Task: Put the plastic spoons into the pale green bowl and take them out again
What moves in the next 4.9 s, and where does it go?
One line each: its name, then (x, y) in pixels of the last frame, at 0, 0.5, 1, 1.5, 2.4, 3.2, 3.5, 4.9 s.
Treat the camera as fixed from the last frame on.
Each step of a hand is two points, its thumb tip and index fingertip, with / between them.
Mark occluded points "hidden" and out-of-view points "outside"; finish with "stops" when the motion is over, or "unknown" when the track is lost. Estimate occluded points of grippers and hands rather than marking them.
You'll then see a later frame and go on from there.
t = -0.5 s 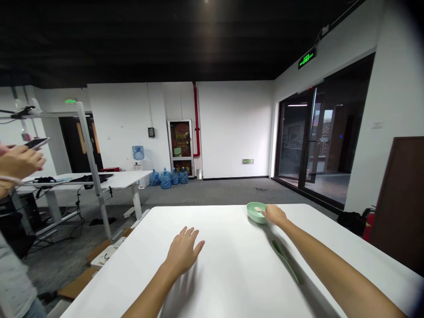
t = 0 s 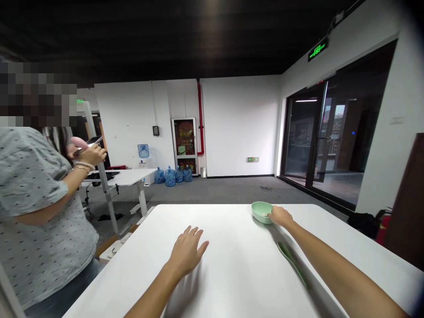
beige plastic spoon: (269, 216) (270, 215) (271, 216) (271, 216) (271, 216) (271, 214) (270, 215) (264, 230)
right hand: (267, 215)/(272, 214) (269, 214)/(273, 214) (274, 208)/(278, 212) (277, 220)/(280, 216) (278, 234)/(278, 223) (272, 213)/(276, 216) (270, 214)/(275, 217) (270, 229)/(272, 237)

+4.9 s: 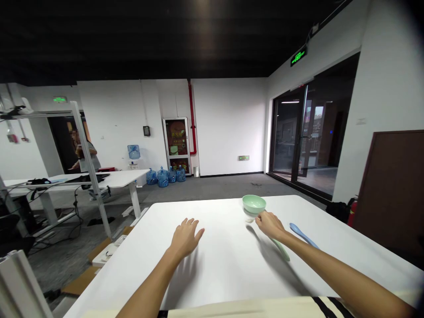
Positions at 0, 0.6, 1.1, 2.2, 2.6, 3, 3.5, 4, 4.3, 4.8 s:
beige plastic spoon: (253, 220) (248, 229) (248, 236) (250, 238) (253, 245) stops
green plastic spoon: (281, 248) (281, 248) (281, 248) (281, 248) (281, 248) (281, 248) (281, 248) (281, 248) (281, 248) (276, 241)
right hand: (258, 219)/(260, 225) (253, 229)/(255, 235) (253, 246)/(256, 247) (250, 246)/(256, 251) (251, 220)/(260, 229) (268, 217)/(273, 214) (271, 223)/(273, 217) (270, 223)/(273, 219) (269, 223)/(272, 221) (277, 243)/(277, 242)

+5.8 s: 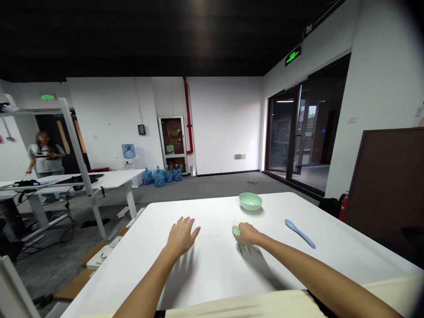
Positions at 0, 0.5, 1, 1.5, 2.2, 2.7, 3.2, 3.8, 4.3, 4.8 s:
beige plastic spoon: (249, 248) (249, 248) (247, 232) (266, 232) (265, 232) (267, 236) (267, 236) (267, 236) (267, 236) (260, 215)
right hand: (240, 240)/(242, 239) (241, 236)/(243, 237) (249, 238)/(250, 236) (267, 233)/(268, 232) (266, 236)/(266, 233) (261, 217)/(264, 214) (267, 221)/(271, 209) (268, 220)/(270, 211) (262, 230)/(274, 236) unknown

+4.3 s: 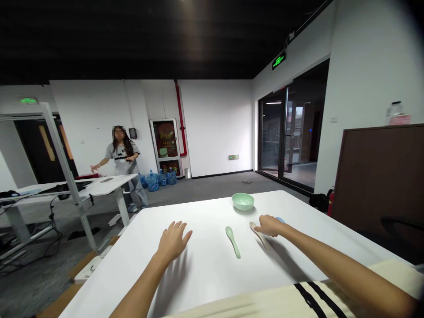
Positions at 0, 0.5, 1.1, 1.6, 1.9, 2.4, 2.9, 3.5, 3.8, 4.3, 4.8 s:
beige plastic spoon: (258, 234) (252, 214) (246, 196) (243, 202) (244, 204) (243, 203) (248, 205) (248, 205) (248, 205) (249, 204) (246, 201)

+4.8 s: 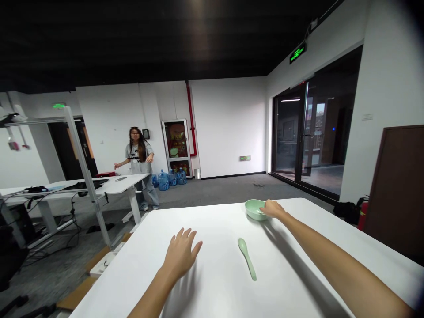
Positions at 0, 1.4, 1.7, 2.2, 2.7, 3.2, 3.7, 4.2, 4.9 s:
beige plastic spoon: (262, 209) (288, 206) (309, 225) (321, 240) stops
blue plastic spoon: (319, 250) (319, 250) (319, 250) (319, 250) (319, 250) (319, 250) (319, 250) (316, 246) (287, 248)
right hand: (262, 209)/(265, 211) (293, 210)/(298, 216) (317, 230)/(321, 235) (332, 249)/(332, 248) (329, 253)/(330, 250) (328, 252)/(331, 250) (324, 245)/(328, 247) (320, 251)/(320, 249) (291, 251)/(295, 254)

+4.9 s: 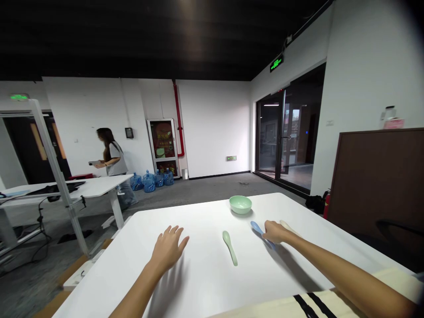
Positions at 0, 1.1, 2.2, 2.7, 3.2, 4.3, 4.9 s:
beige plastic spoon: (288, 226) (288, 226) (288, 226) (288, 226) hidden (291, 228) (255, 203)
right hand: (267, 238)/(270, 240) (256, 213)/(259, 209) (254, 228)/(256, 214) (254, 228)/(256, 215) (256, 221)/(258, 212) (297, 236)/(297, 234) (258, 206)/(261, 209)

